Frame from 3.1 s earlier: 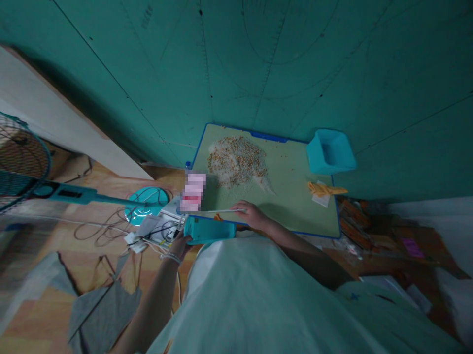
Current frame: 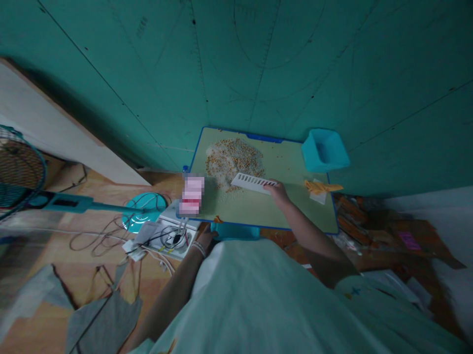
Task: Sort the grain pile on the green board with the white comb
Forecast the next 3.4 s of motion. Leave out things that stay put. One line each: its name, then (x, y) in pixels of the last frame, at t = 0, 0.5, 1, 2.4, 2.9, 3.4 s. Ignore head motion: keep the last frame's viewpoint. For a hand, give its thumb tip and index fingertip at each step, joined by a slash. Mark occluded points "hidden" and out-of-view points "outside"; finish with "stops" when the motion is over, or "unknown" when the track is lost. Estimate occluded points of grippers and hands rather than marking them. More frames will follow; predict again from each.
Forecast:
white slotted plastic comb: (254, 183) (255, 189) (257, 190) (247, 194) (247, 201) (247, 204)
right hand: (265, 186)/(263, 185) (265, 190)/(264, 189) (267, 193)/(266, 192) (259, 196)/(257, 195) (258, 202)/(257, 201) (258, 206)/(256, 205)

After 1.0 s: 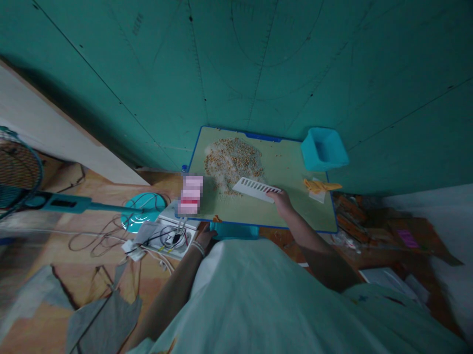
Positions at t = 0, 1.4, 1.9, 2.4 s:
white slotted plastic comb: (256, 190) (246, 193) (246, 201) (246, 204)
right hand: (266, 192)/(265, 191) (258, 195)/(256, 194) (257, 202)/(256, 201) (257, 205)/(255, 205)

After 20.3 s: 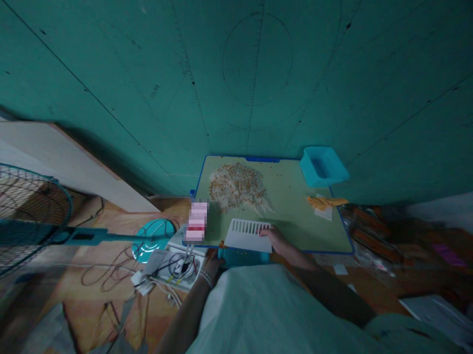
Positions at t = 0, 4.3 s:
white slotted plastic comb: (249, 235) (269, 212)
right hand: (260, 235)/(257, 233) (279, 214)/(279, 213)

